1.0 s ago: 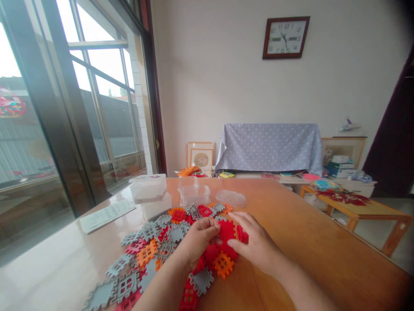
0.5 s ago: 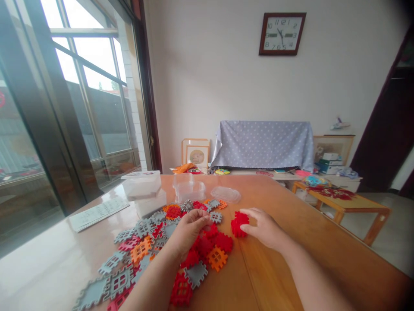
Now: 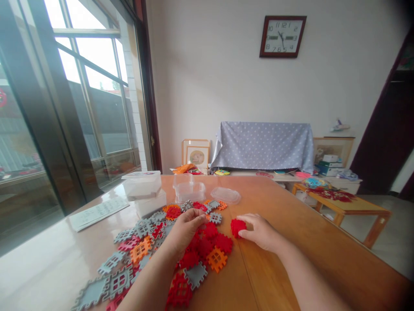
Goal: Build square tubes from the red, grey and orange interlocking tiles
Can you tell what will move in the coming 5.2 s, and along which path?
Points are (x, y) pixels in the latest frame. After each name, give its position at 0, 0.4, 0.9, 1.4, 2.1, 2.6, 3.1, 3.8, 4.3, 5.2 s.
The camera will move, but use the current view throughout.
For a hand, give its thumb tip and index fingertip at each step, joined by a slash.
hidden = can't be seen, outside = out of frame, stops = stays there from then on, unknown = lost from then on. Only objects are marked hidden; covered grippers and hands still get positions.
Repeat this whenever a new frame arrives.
red interlocking tile: hidden hidden hidden (210, 225) (223, 223) (235, 218) (239, 222) stops
left hand: (208, 218)/(205, 219) (206, 225)/(206, 225) (206, 237)/(208, 240) (209, 232)/(207, 235) (214, 217)/(219, 223) (216, 221)/(217, 223) (208, 215)/(208, 218) (208, 214)/(206, 219) (205, 227)/(206, 225) (203, 251)/(207, 239)
right hand: (241, 233)/(236, 220) (240, 225)/(238, 212) (240, 221)/(238, 212) (241, 220)/(237, 211) (227, 235)/(221, 212) (238, 226)/(232, 209) (242, 229)/(236, 217) (243, 230)/(235, 220) (240, 225)/(235, 219) (230, 242)/(225, 238)

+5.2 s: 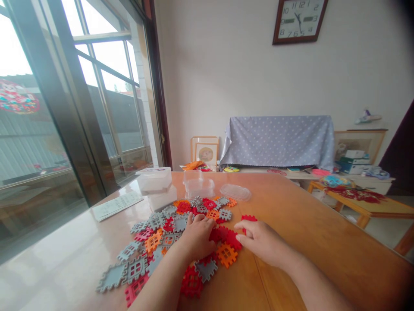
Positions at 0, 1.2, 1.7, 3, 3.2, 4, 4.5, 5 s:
red interlocking tile: (214, 234) (231, 224) (251, 214) (250, 219) stops
red interlocking tile: hidden hidden hidden hidden hidden (216, 231) (221, 224) (236, 228)
left hand: (213, 246)/(217, 234) (230, 221)/(222, 221) (227, 218)/(223, 219) (226, 223)/(222, 222) (223, 230)/(224, 230) (215, 241)/(214, 232) (217, 224)/(218, 221) (231, 218)/(225, 218)
right hand: (240, 238)/(235, 234) (237, 233)/(230, 211) (256, 223)/(249, 207) (249, 227)/(247, 227) (241, 250)/(239, 246) (238, 250)/(242, 252) (231, 235)/(229, 232) (237, 217)/(228, 226)

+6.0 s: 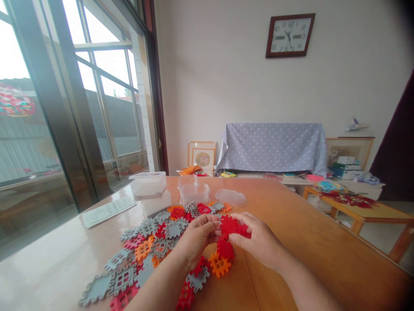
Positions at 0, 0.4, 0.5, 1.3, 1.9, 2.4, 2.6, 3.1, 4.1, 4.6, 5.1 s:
red interlocking tile: (229, 225) (245, 219) (244, 220) (242, 225) (242, 225) (242, 225) hidden hidden hidden hidden hidden
red interlocking tile: hidden hidden hidden (205, 233) (205, 233) (220, 225) (223, 225) (229, 225) (244, 222) stops
left hand: (220, 224)/(217, 223) (215, 219)/(212, 220) (213, 218)/(211, 220) (208, 216)/(206, 217) (202, 237)/(204, 236) (222, 227)/(217, 228) (225, 229)/(219, 228) (221, 224)/(220, 226) (214, 219)/(212, 222) (215, 243)/(227, 238) (207, 248)/(220, 233)
right hand: (235, 235)/(230, 217) (249, 227)/(246, 212) (249, 228)/(246, 214) (249, 230)/(246, 214) (244, 222)/(241, 214) (231, 237)/(228, 213) (228, 238)/(226, 216) (233, 234)/(228, 216) (250, 228)/(245, 217) (255, 216)/(250, 209) (245, 219)/(240, 216)

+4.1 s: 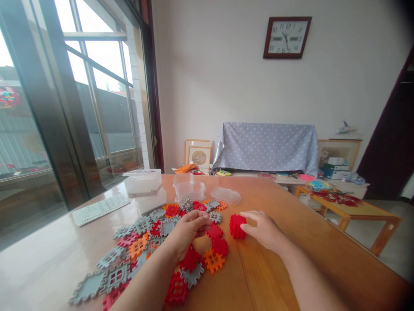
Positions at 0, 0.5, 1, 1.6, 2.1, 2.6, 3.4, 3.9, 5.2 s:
red interlocking tile: (215, 232) (215, 232) (215, 232) (207, 232) (215, 221) (226, 231) (238, 218) (235, 220) (235, 220)
left hand: (209, 216)/(207, 220) (209, 240)/(221, 235) (202, 245)/(215, 230) (204, 240)/(208, 225) (209, 234)/(213, 207) (219, 241)/(220, 210) (210, 231)/(213, 210) (207, 229)/(213, 213) (202, 214)/(203, 220)
right hand: (244, 225)/(240, 214) (249, 213)/(245, 207) (239, 216)/(234, 213) (221, 248)/(224, 257) (232, 226)/(225, 217) (233, 241)/(221, 224) (244, 224)/(241, 211) (246, 219)/(244, 208) (219, 221)/(214, 224)

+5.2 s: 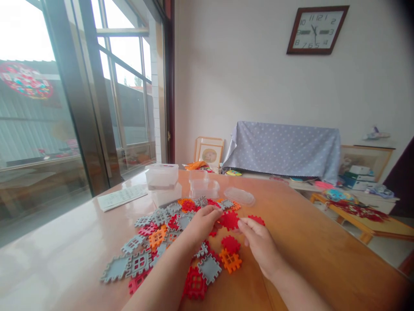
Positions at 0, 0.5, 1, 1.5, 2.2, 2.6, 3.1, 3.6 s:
red interlocking tile: (229, 220) (233, 225) (249, 219) (257, 216) (256, 217) stops
left hand: (224, 212)/(223, 218) (231, 225)/(229, 223) (233, 217)/(231, 218) (229, 214)/(225, 215) (226, 211)/(223, 215) (226, 212)/(223, 215) (225, 212)/(223, 214) (218, 218)/(218, 214)
right hand: (240, 221)/(233, 224) (244, 234)/(238, 213) (255, 226)/(251, 210) (263, 223)/(260, 210) (262, 224)/(258, 212) (263, 225)/(259, 212) (264, 226)/(259, 213) (261, 223)/(257, 219)

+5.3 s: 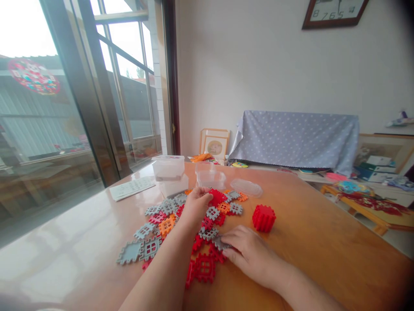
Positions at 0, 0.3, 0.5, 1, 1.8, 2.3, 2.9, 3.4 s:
red interlocking tile: (217, 197) (216, 197) (220, 200) (246, 228) (272, 204) (265, 207) stops
solid grey interlocking tile: (221, 244) (231, 230) (229, 242) (229, 242) hidden hidden hidden hidden
left hand: (216, 197)/(212, 194) (215, 197)/(213, 194) (219, 201)/(218, 197) (241, 225)/(242, 217) (253, 239)/(253, 234) (253, 233)/(252, 230) stops
right hand: (226, 252)/(222, 249) (238, 226)/(233, 226) (240, 225)/(236, 213) (252, 239)/(243, 218) (276, 211)/(273, 200) (271, 214)/(267, 202) stops

